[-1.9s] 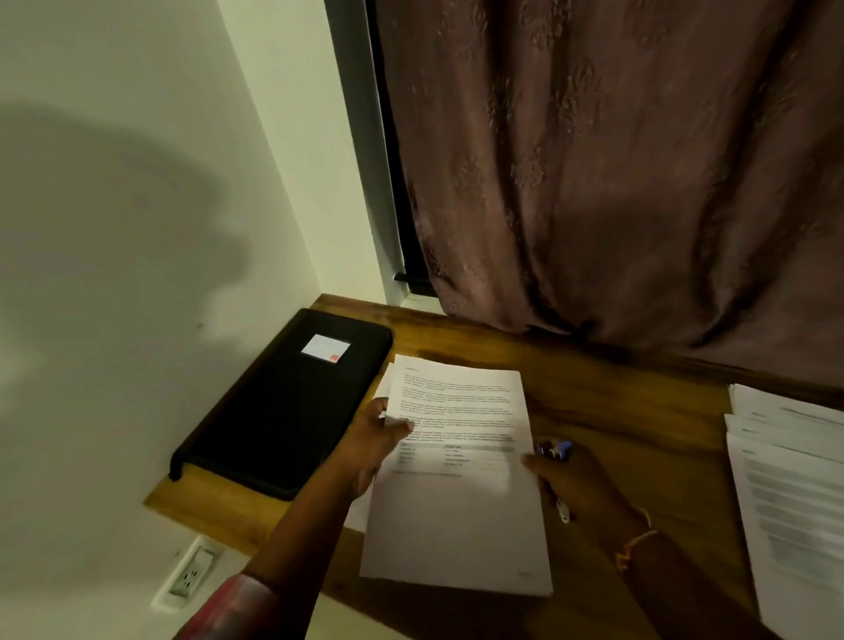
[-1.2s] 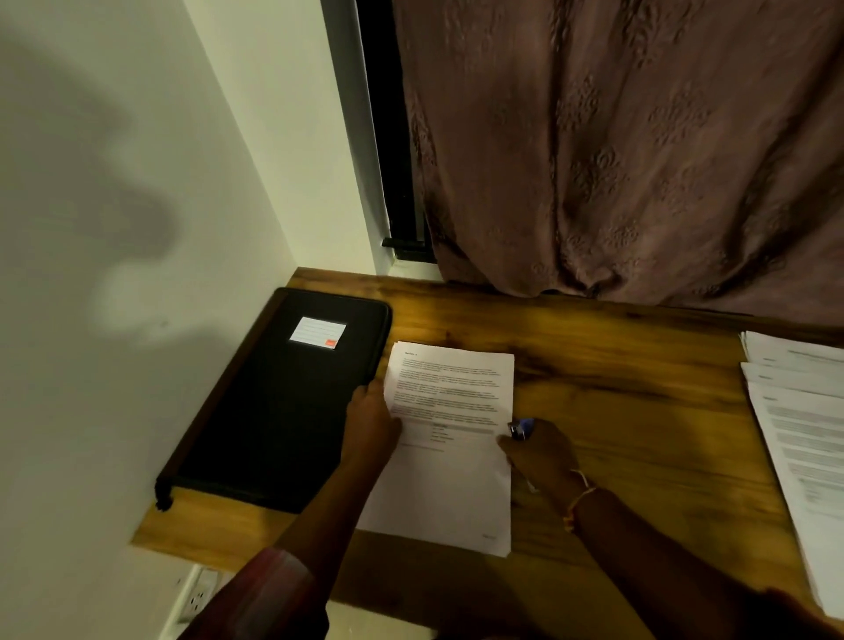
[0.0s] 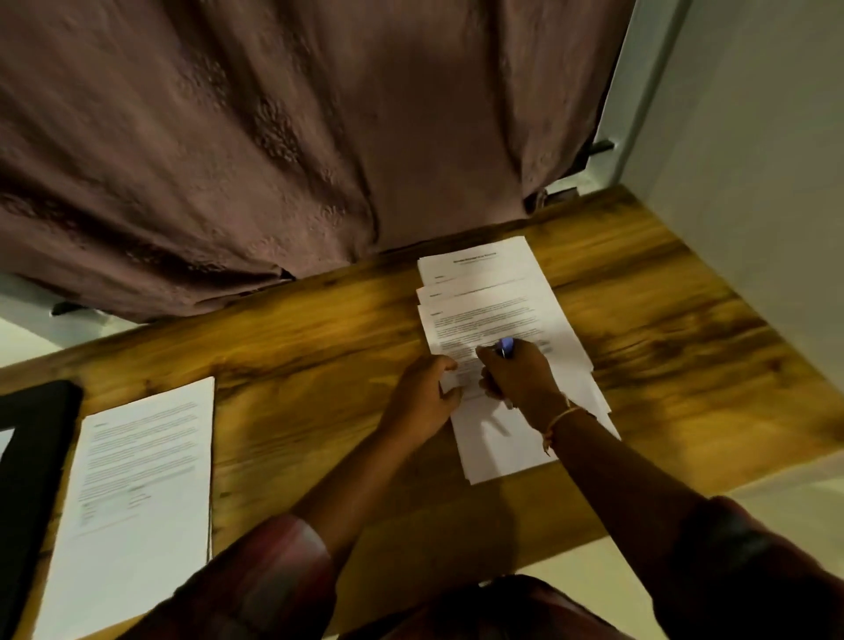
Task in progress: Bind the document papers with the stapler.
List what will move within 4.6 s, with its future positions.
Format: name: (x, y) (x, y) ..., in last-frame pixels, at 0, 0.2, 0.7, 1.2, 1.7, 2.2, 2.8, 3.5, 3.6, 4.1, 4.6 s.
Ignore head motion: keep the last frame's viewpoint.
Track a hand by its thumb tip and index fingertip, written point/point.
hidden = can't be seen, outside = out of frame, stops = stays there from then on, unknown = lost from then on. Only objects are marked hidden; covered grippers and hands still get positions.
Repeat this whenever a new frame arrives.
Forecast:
small blue and silver stapler: (505, 351) (513, 355) (516, 354) (515, 354) (510, 353) (511, 355) (496, 342) (446, 360) (447, 358) (445, 391) (441, 370)
set of printed sheets: (514, 383) (514, 383) (514, 383) (507, 387) (518, 384) (508, 374) (339, 341) (312, 374) (318, 368) (328, 368) (308, 383)
left hand: (459, 387)/(456, 361) (463, 360)/(457, 331) (480, 325)/(451, 298) (480, 326)/(449, 291) (480, 326)/(479, 319) (452, 311)/(464, 300) (272, 370)/(280, 341) (242, 406)/(247, 375) (250, 408)/(251, 376) (269, 425)/(254, 391) (248, 431)/(250, 405)
right hand: (484, 350)/(488, 349) (488, 354)/(492, 351) (490, 350)/(494, 347) (488, 350)/(495, 347) (488, 352)/(492, 356) (480, 353)/(476, 367) (454, 336)/(467, 328) (407, 356)/(415, 352) (409, 353)/(417, 345) (413, 388)/(418, 377) (411, 367)/(417, 363)

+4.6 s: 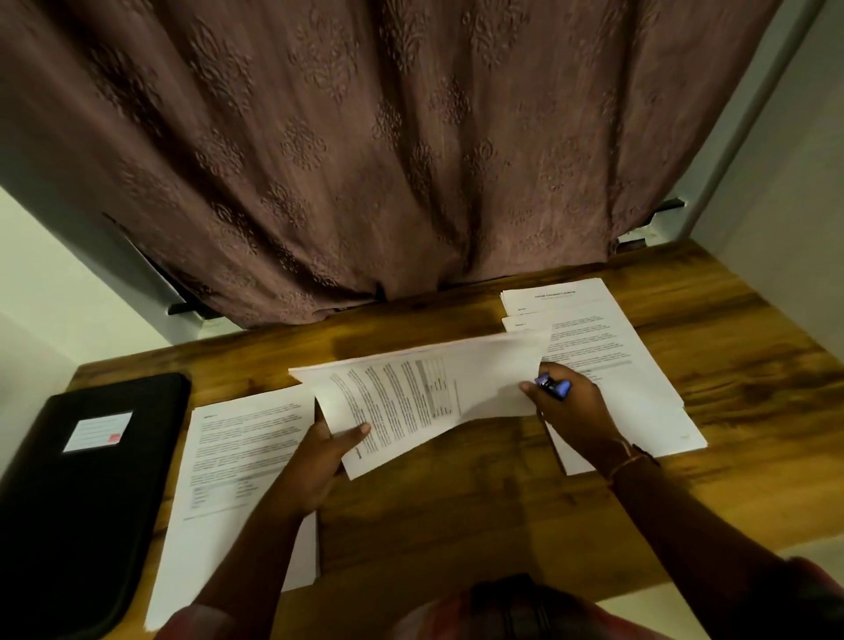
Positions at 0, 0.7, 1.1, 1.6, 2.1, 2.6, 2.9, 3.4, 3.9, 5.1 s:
small blue and silver stapler: (554, 388) (545, 407) (492, 409) (495, 433) (490, 462) (486, 508) (475, 500) (476, 497) (471, 492) (471, 506)
set of printed sheets: (429, 389) (421, 333) (428, 318) (430, 356) (426, 405) (404, 386) (414, 371) (422, 366) (414, 369) (412, 404)
left hand: (371, 429)/(368, 406) (393, 404)/(382, 376) (425, 390)/(409, 370) (449, 463)/(432, 424) (426, 479)/(424, 470) (420, 459)/(413, 440) (427, 459)/(423, 438) (432, 460)/(428, 436) (430, 459)/(423, 436) (420, 473)/(415, 456)
right hand: (524, 383)/(528, 380) (506, 390)/(503, 408) (458, 399)/(457, 398) (466, 428)/(465, 419) (460, 460)/(460, 455) (476, 472)/(461, 485) (471, 474)/(451, 477) (468, 471)/(452, 474) (458, 468)/(449, 466) (462, 479)/(448, 480)

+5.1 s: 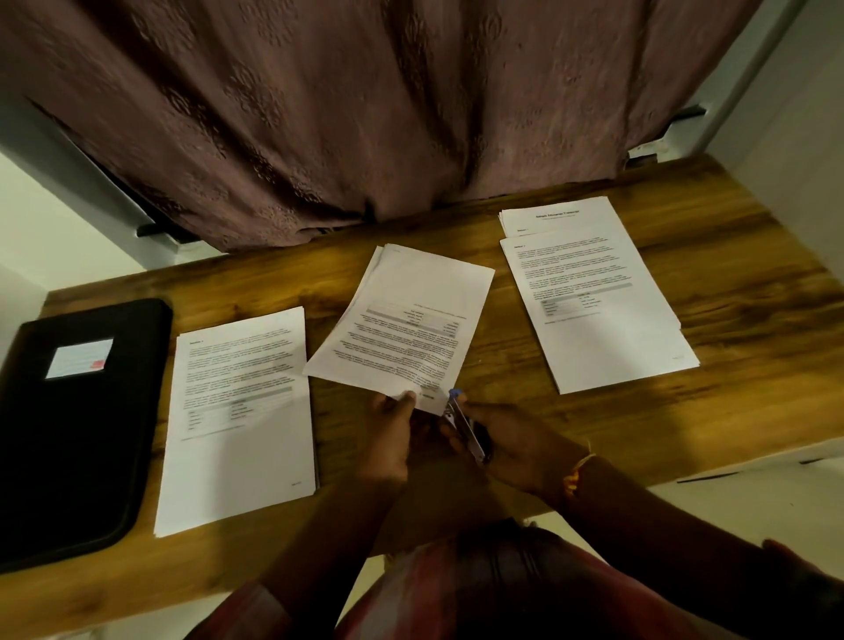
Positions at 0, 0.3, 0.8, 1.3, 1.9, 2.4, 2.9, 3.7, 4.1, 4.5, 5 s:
small blue and silver stapler: (466, 424) (486, 421) (484, 317) (516, 204) (545, 230) (515, 252) (404, 285) (310, 371) (344, 359) (485, 324) (603, 301)
set of printed sheets: (406, 326) (407, 325) (415, 292) (436, 257) (464, 303) (417, 316) (308, 354) (239, 415) (237, 401) stops
left hand: (415, 393)/(409, 378) (434, 406)/(409, 388) (393, 335)/(381, 341) (373, 196)/(385, 189) (329, 162)/(347, 167) (339, 291)/(318, 253) (224, 349)/(210, 323) (183, 426)/(172, 411) (241, 404)/(228, 380) (448, 349)/(439, 324) (553, 318)/(544, 289)
right hand: (457, 398)/(442, 400) (478, 390)/(461, 407) (460, 318)/(459, 332) (476, 205)/(480, 184) (504, 234)/(490, 225) (479, 251)/(465, 252) (356, 301)/(354, 291) (292, 382)/(302, 375) (331, 363)/(342, 355) (481, 326)/(488, 321) (591, 295)/(592, 299)

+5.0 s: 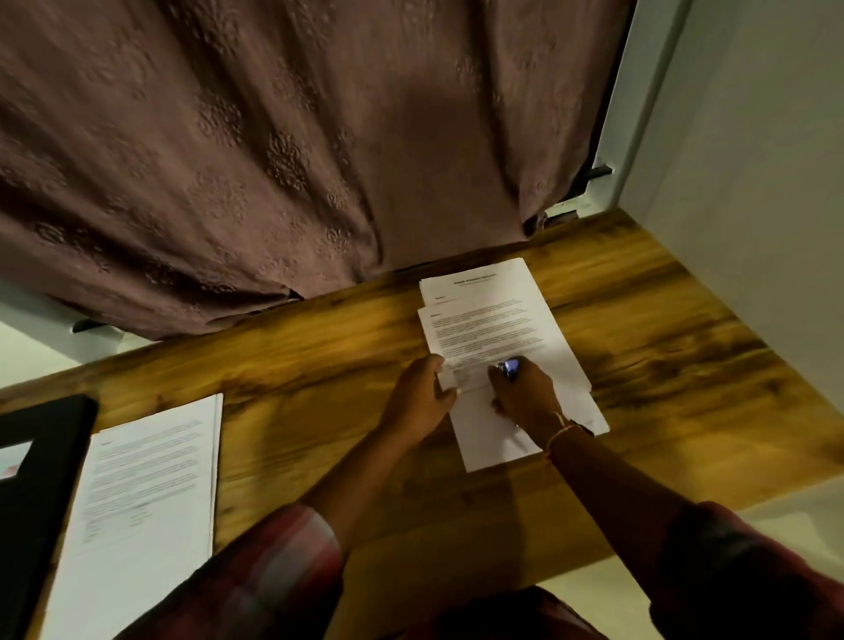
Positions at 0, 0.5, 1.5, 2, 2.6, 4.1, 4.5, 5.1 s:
small blue and silver stapler: (508, 369) (514, 375) (505, 378) (506, 370) (440, 406) (433, 372) (422, 365) (421, 425)
set of printed sheets: (509, 376) (505, 382) (499, 368) (385, 350) (336, 385) (303, 370) (300, 341) (346, 375)
left hand: (456, 392)/(448, 362) (459, 338)/(437, 305) (427, 320)/(421, 312) (274, 380)/(273, 364) (254, 444)/(248, 409) (217, 434)/(222, 402) (213, 420)/(208, 387) (257, 465)/(246, 437)
right hand: (493, 365)/(499, 367) (499, 373)/(502, 377) (488, 381)/(492, 383) (461, 359)/(502, 348) (406, 397)/(418, 368) (401, 370)/(409, 359) (391, 367)/(394, 359) (396, 423)/(404, 418)

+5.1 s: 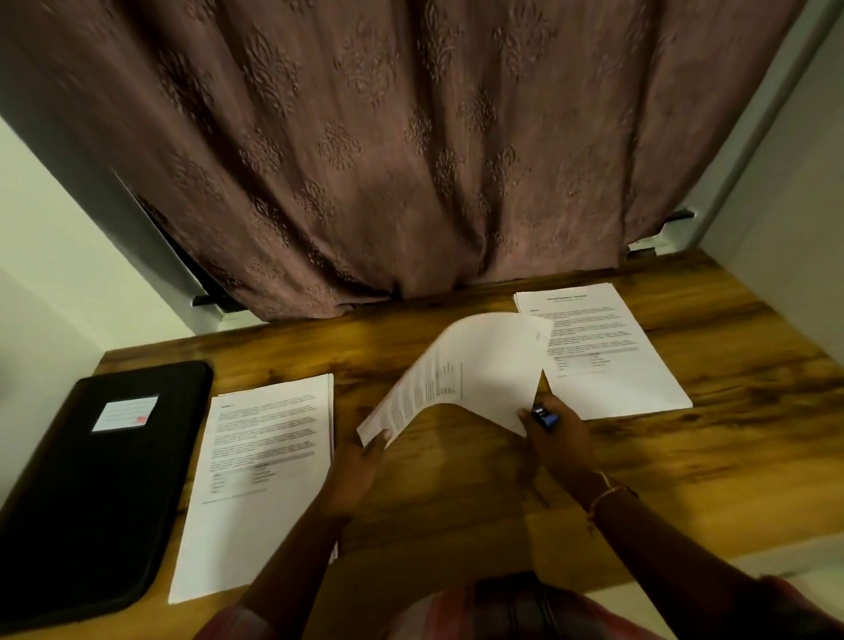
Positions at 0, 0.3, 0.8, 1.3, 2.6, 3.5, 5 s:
small blue and silver stapler: (543, 416) (545, 412) (575, 360) (470, 399) (485, 415) (472, 406) (482, 408)
set of printed sheets: (459, 367) (434, 380) (410, 329) (414, 272) (438, 231) (430, 250) (418, 261)
left hand: (389, 434)/(373, 410) (380, 435)/(371, 409) (369, 399)/(365, 370) (411, 364)/(397, 338) (427, 348)/(417, 319) (429, 356)/(421, 326) (420, 355)/(411, 322)
right hand: (519, 411)/(524, 408) (521, 408)/(527, 407) (538, 354)/(555, 351) (428, 393)/(434, 386) (484, 373)/(459, 381) (463, 374)/(450, 375) (476, 367)/(458, 381)

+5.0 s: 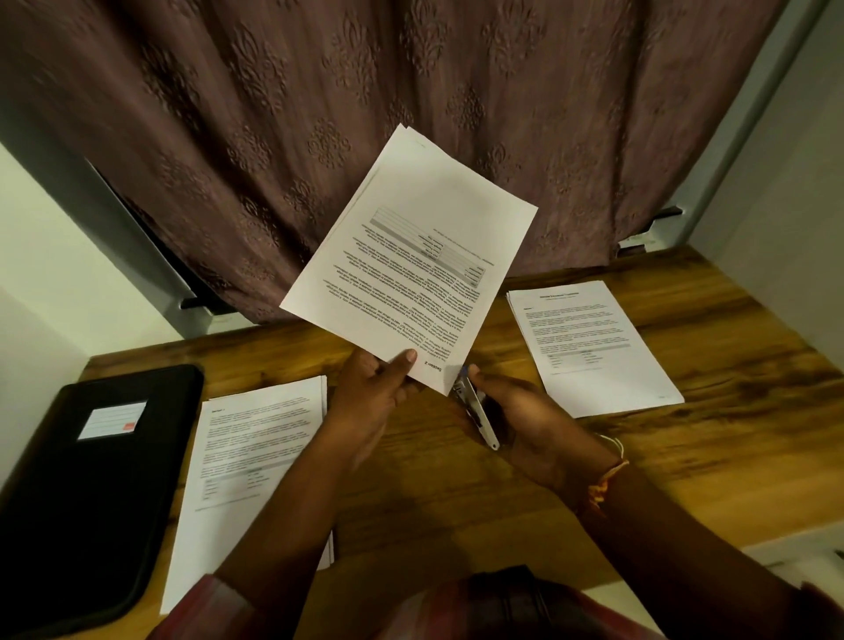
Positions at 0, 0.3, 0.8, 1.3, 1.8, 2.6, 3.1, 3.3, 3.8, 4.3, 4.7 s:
small blue and silver stapler: (477, 408) (539, 344) (537, 306) (520, 309) (441, 357) (345, 444) (362, 439) (405, 425) (563, 394) (595, 381) (594, 383)
set of printed sheets: (411, 261) (458, 292) (471, 379) (439, 390) (363, 445) (262, 485) (261, 473) stops
left hand: (414, 355)/(405, 322) (408, 362)/(411, 327) (393, 339)/(407, 323) (319, 337)/(327, 336) (281, 439)/(288, 416) (194, 480)/(191, 458) (246, 467)/(233, 444) (343, 443)/(334, 424) (528, 401)/(514, 391) (562, 369)/(552, 372) (569, 367)/(555, 367)
right hand: (471, 367)/(453, 381) (500, 340)/(505, 327) (497, 317)/(510, 309) (487, 317)/(477, 309) (396, 359)/(391, 359) (323, 461)/(330, 456) (340, 446)/(347, 444) (386, 428)/(390, 433) (554, 393)/(558, 391) (586, 385)/(596, 364) (584, 386)/(593, 363)

